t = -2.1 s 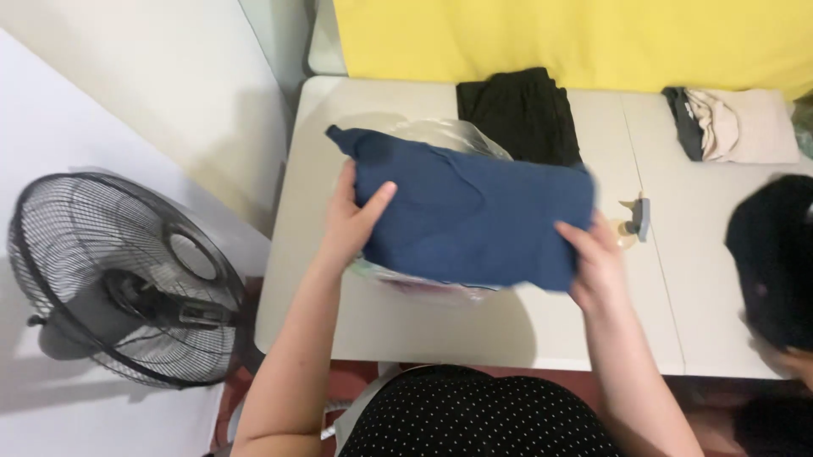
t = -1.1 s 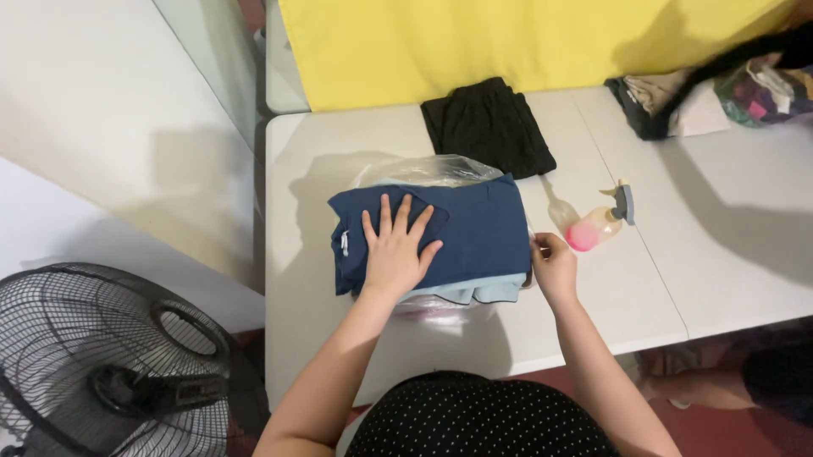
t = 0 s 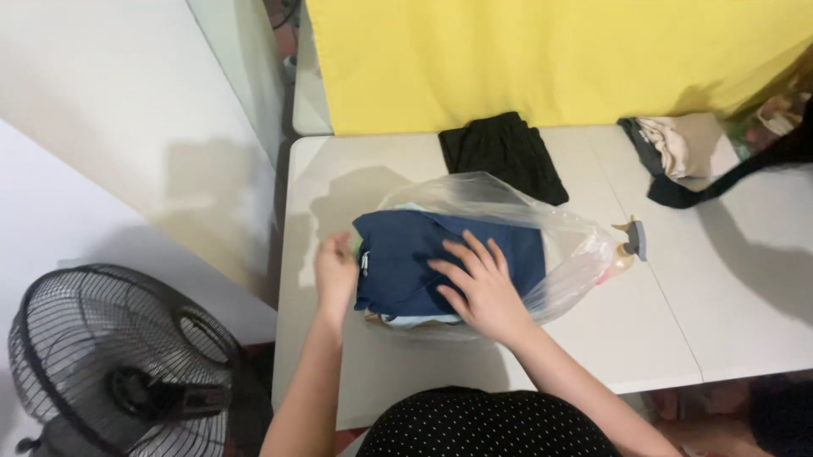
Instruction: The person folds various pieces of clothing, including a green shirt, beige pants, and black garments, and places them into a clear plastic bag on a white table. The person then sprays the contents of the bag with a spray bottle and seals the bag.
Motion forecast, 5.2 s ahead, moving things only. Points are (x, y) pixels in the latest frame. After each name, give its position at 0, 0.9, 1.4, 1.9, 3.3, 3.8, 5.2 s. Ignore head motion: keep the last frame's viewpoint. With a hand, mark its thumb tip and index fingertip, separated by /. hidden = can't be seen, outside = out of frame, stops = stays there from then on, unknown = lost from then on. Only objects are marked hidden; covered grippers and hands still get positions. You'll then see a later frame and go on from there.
folded navy blue shirt: (447, 264) (446, 261) (433, 254) stops
folded black speckled garment: (504, 157) (504, 157) (504, 157) (504, 157) (504, 157) (504, 157) (508, 186)
clear plastic bag: (483, 256) (443, 252) (434, 232) (441, 214) (403, 261) (406, 271) (406, 271)
left hand: (343, 247)/(349, 237) (309, 204)/(319, 211) (274, 173)/(283, 179) (260, 166)/(273, 173) (512, 188)/(505, 137) (490, 151)/(473, 120) (460, 144)/(457, 181)
right hand: (440, 286)/(431, 263) (430, 296)/(426, 258) (498, 303)/(484, 291) (550, 272)/(531, 265) (536, 226)/(532, 223) (534, 194)/(533, 184) (516, 194)/(516, 194)

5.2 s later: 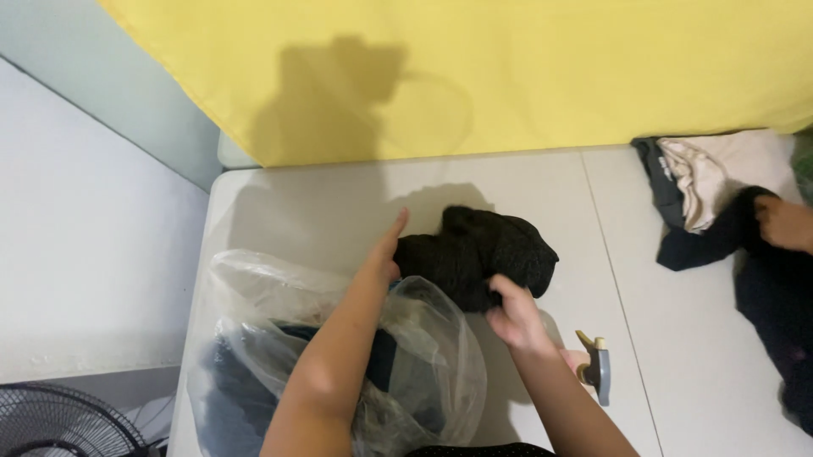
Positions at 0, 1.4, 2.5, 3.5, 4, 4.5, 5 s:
folded black speckled garment: (473, 259) outside (349, 387) (313, 442) (329, 447) (334, 423) (334, 430)
clear plastic bag: (337, 362) (362, 331) (344, 367) (332, 408) (373, 350) (355, 376) (351, 425)
left hand: (405, 205)/(416, 237) (288, 441)/(294, 393) outside/(169, 452) (352, 447)/(369, 415) (391, 423)/(396, 393) (416, 419)/(392, 354) (416, 430)/(398, 378)
right hand: (477, 279)/(483, 270) outside (438, 392)/(439, 345) outside (470, 374)/(475, 354) (478, 368)/(478, 357) (449, 450)/(435, 420)

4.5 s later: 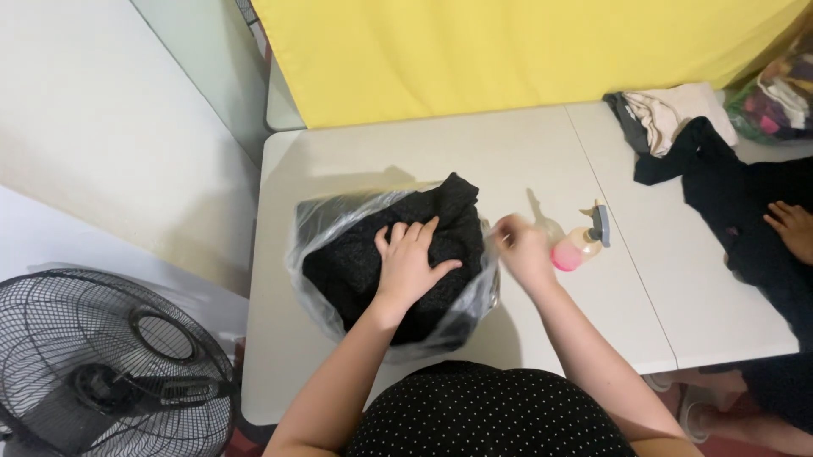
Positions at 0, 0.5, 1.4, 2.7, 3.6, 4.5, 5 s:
folded black speckled garment: (396, 264) (399, 265) (399, 254) (404, 236) (392, 247) stops
clear plastic bag: (394, 273) (406, 274) (436, 236) (441, 251) (437, 242) (431, 233) (433, 230)
spray bottle with pink liquid: (578, 245) (578, 245) (578, 245) (578, 245) (578, 245) (577, 272) (528, 290)
left hand: (457, 267)/(436, 219) (459, 272)/(441, 237) (356, 272)/(338, 239) (323, 251)/(345, 195) (421, 282)/(417, 282) (365, 305)/(367, 294) (335, 241)/(318, 184)
right hand: (499, 239)/(498, 232) (489, 264)/(477, 244) (427, 312)/(401, 272) (430, 284)/(411, 246) (600, 266)/(599, 260) (579, 254)/(593, 220) (497, 255)/(490, 210)

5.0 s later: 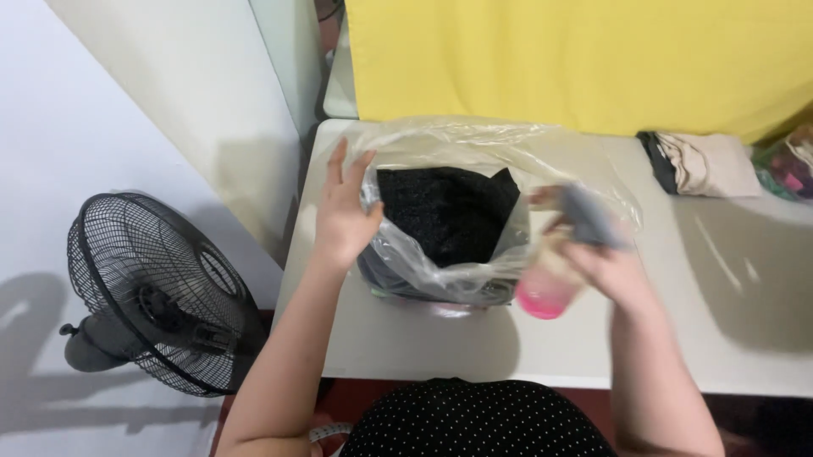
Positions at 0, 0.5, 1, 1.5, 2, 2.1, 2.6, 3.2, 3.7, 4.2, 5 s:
clear plastic bag: (467, 216) (466, 228) (461, 229) (458, 230) (451, 221) (451, 221) (459, 221) (469, 223) (455, 218) (457, 222) (470, 218)
spray bottle with pink liquid: (561, 263) (494, 295) (539, 311) (533, 311) (543, 305) (542, 303) (528, 289) (542, 275) (521, 258) (564, 253) (583, 261)
left hand: (377, 209)/(374, 152) (360, 219)/(378, 160) (356, 224)/(370, 167) (348, 230)/(362, 174) (343, 241)/(353, 180) (342, 239)/(350, 182) (352, 237)/(362, 183) (381, 223)/(372, 179) (345, 243)/(348, 189) (342, 238)/(345, 183) (352, 212)/(351, 160)
right hand: (531, 237)/(531, 196) (451, 259)/(459, 246) (518, 267)/(527, 257) (513, 273)/(521, 271) (517, 277)/(515, 259) (513, 278)/(515, 263) (511, 283)/(520, 248) (490, 283)/(496, 270) (481, 282)/(474, 260) (514, 277)/(507, 258) (565, 263)/(587, 254)

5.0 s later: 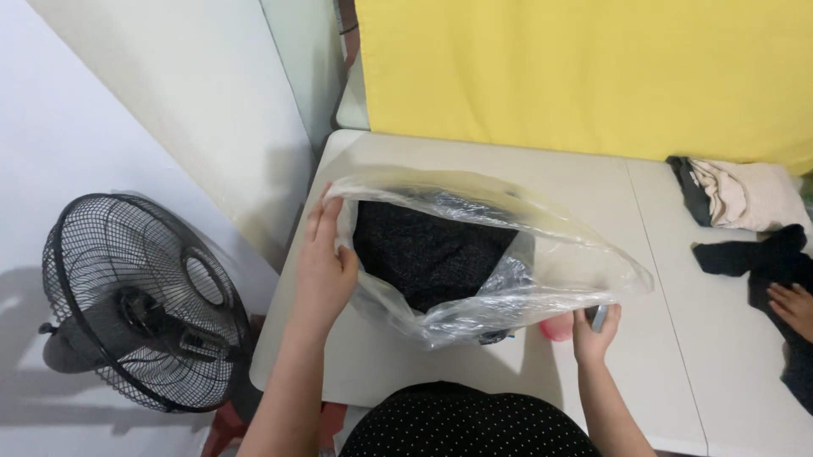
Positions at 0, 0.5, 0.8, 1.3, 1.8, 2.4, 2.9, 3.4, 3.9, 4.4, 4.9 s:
clear plastic bag: (460, 256) (460, 257) (460, 263) (466, 255) (461, 261) (465, 293) (462, 291) (471, 288) (467, 288) (464, 284) (461, 283)
left hand: (337, 246)/(337, 193) (334, 245)/(329, 185) (340, 217)/(349, 183) (275, 173)/(279, 176) (397, 296)/(369, 235) (392, 290)/(375, 246) (345, 241)/(316, 226) (412, 315)/(416, 231) (400, 277)/(389, 276) (398, 241)/(376, 231) (402, 293)/(393, 242)
right hand: (572, 298)/(595, 291) (577, 328)/(641, 323) (540, 315)/(548, 305) (689, 234)/(711, 216) (576, 282)/(600, 255) (593, 294)/(605, 274) (585, 276)/(623, 254) (591, 271)/(606, 285) (558, 306)/(555, 299) (551, 267)/(545, 275) (521, 292)/(537, 262)

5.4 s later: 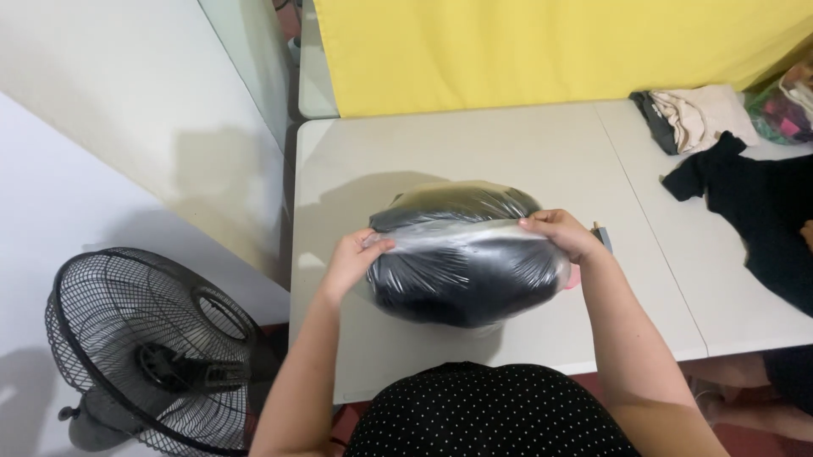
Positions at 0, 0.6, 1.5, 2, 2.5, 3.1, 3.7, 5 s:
folded black speckled garment: (460, 256) (460, 256) (460, 256) (467, 250) (456, 228) (469, 157) (499, 128) (557, 74)
clear plastic bag: (464, 255) (465, 254) (464, 256) (469, 261) (467, 249) (476, 188) (483, 167) (520, 118)
left hand: (391, 245)/(383, 249) (387, 238)/(359, 222) (380, 241)/(344, 226) (386, 261)/(368, 264) (392, 261)/(400, 269) (410, 195)/(404, 214) (428, 187)/(411, 163) (484, 94)/(462, 118)
right hand: (521, 223)/(526, 232) (527, 229)/(540, 213) (530, 268)/(536, 255) (533, 257)/(567, 261) (532, 259)/(551, 246) (542, 188)/(550, 183) (551, 152)/(551, 154) (579, 124)/(579, 125)

